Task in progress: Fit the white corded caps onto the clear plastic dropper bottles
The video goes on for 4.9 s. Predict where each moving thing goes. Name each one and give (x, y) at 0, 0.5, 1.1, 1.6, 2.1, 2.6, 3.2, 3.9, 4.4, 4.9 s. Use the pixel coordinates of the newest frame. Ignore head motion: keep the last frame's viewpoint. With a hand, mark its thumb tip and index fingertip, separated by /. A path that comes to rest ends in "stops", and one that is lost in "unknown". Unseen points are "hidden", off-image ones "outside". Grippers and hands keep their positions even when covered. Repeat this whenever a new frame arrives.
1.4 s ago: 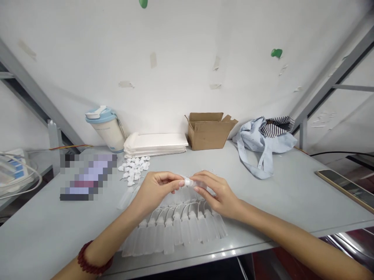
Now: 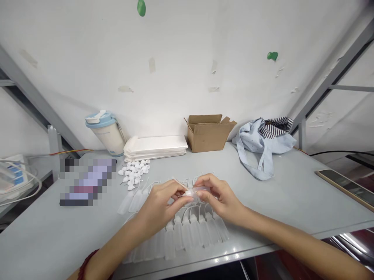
clear plastic dropper bottle: (199, 193) (200, 192) (198, 193) (194, 200) (201, 195) (198, 196) (196, 196) (198, 198) (214, 160) (204, 164)
white needle-tip cap: (189, 193) (190, 192) (186, 194) (183, 200) (190, 195) (187, 195) (188, 195) (187, 196) (205, 156) (198, 166)
left hand: (190, 196)/(188, 201) (189, 193)/(189, 201) (190, 190)/(187, 213) (187, 193)/(183, 215) (190, 196)/(184, 217) (188, 193)/(180, 213) (188, 196)/(180, 209) (191, 196)/(182, 215) (143, 168)/(145, 167) (148, 172)/(150, 175)
right hand: (198, 191)/(196, 188) (198, 189)/(197, 187) (199, 195)/(194, 193) (198, 205)/(189, 198) (203, 202)/(194, 193) (198, 201)/(192, 192) (195, 191)/(192, 200) (199, 201)/(189, 192) (210, 159)/(205, 153) (214, 158)/(206, 152)

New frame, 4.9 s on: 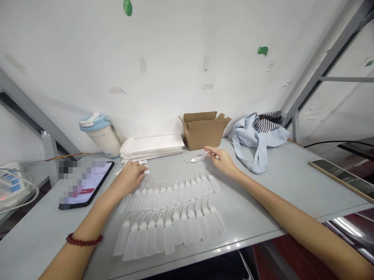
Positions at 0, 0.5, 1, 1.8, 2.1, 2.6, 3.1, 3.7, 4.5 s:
clear plastic dropper bottle: (214, 184) (215, 185) (214, 175) (201, 198) (200, 198) (199, 194) (198, 194) (198, 197) (196, 188)
white needle-tip cap: (146, 171) (149, 168) (154, 168) (183, 190) (184, 193) (184, 190) (185, 190) (183, 194) (183, 189)
left hand: (146, 172)/(148, 174) (151, 170)/(149, 168) (157, 170)/(153, 169) (186, 192)/(184, 194) (186, 195)/(185, 197) (184, 194)/(185, 194) (186, 190)/(186, 196) (187, 197)/(191, 199) (185, 192)/(188, 189)
right hand: (211, 154)/(203, 149) (215, 178)/(219, 182) (217, 178)/(219, 180) (196, 195)/(189, 197) (194, 197)/(187, 201) (194, 185)/(189, 187) (194, 186)/(190, 186) (192, 187)/(187, 188) (195, 189)/(189, 186)

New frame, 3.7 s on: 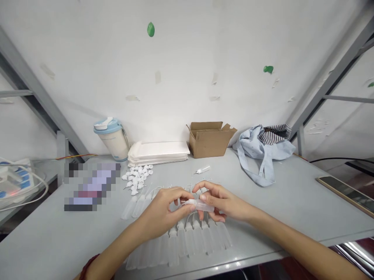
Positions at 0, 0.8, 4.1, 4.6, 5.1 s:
clear plastic dropper bottle: (204, 206) (202, 197) (206, 187) (202, 189) (203, 198)
white needle-tip cap: (191, 202) (190, 197) (198, 189) (194, 191) (197, 200)
left hand: (194, 205)/(198, 208) (192, 200)/(195, 197) unknown
right hand: (200, 195)/(194, 196) (203, 198)/(196, 194) (210, 181)/(208, 191) (207, 187)/(200, 189) (203, 187)/(202, 197)

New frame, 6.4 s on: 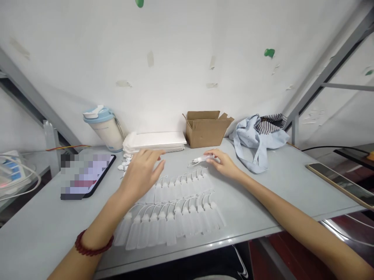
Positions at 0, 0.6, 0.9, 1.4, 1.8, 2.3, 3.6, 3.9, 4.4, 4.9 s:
clear plastic dropper bottle: (202, 159) (200, 157) (206, 151) (211, 151) stops
white needle-tip cap: (195, 160) (194, 157) (200, 151) (205, 150) stops
clear plastic dropper bottle: (206, 159) (203, 161) (208, 156) (214, 155) stops
white needle-tip cap: (199, 160) (196, 162) (201, 156) (206, 153) stops
clear plastic dropper bottle: (209, 184) (209, 184) (209, 184) (209, 184) (209, 184) (210, 182) (195, 194) (197, 197) (199, 192) (200, 194)
white needle-tip cap: hidden hidden hidden hidden hidden (137, 170) (185, 180) (189, 186) stops
left hand: (163, 161)/(166, 155) (147, 152)/(149, 149) (142, 153)/(144, 150) (130, 173)/(133, 175) (133, 176)/(134, 178) (133, 171)/(133, 173) (188, 180)/(187, 181) (191, 188)/(189, 189) (186, 185)/(189, 184) (189, 189)/(189, 189)
right hand: (207, 159)/(203, 156) (204, 162)/(200, 160) (207, 158)/(206, 155) (211, 156)/(209, 152) (212, 174)/(219, 179) (209, 178)/(220, 181) (196, 196)/(198, 198) (197, 199)/(196, 200) (196, 187)/(196, 198) (197, 185)/(195, 198)

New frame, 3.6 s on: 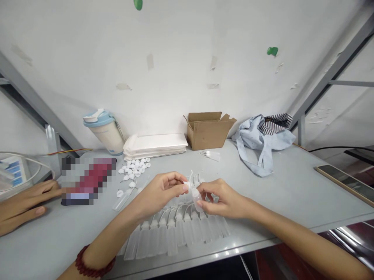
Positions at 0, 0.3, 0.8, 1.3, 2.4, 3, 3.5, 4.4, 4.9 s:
clear plastic dropper bottle: (197, 200) (199, 203) (202, 199) (202, 200) (205, 202) (200, 190) (202, 188) (200, 190) (199, 190)
white needle-tip cap: (186, 186) (190, 193) (190, 189) (188, 192) (190, 200) (187, 191) (189, 189) (192, 191) (189, 191)
left hand: (189, 186)/(189, 187) (192, 195)/(191, 196) (187, 191)/(190, 190) (191, 196)/(190, 196) (197, 205)/(193, 204) (193, 193)/(189, 196) (195, 192)/(193, 197) (194, 195)/(191, 198) (193, 192)/(187, 200)
right hand: (198, 203)/(200, 205) (199, 206)/(198, 207) (197, 193)/(198, 205) (198, 191)/(197, 206) (195, 195)/(197, 206) (198, 189)/(198, 195) (200, 188)/(199, 195) (199, 186)/(203, 196) (199, 197)/(194, 189)

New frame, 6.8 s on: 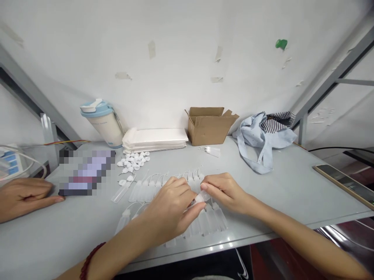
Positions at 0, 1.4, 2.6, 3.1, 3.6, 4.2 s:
clear plastic dropper bottle: (204, 195) (201, 182) (220, 156) (216, 159) stops
white needle-tip cap: (198, 199) (191, 186) hidden (209, 158) stops
white needle-tip cap: hidden hidden hidden hidden (147, 158) (159, 158)
left hand: (202, 203)/(190, 213) (193, 189)/(190, 192) (151, 161)/(152, 164) (147, 162)/(148, 156) (145, 160)/(147, 156) (160, 160)/(160, 159)
right hand: (202, 184)/(216, 197) (199, 187)/(199, 185) (215, 152)/(214, 160) (214, 159)/(212, 160) (215, 159)/(212, 159) (206, 181)/(213, 185)

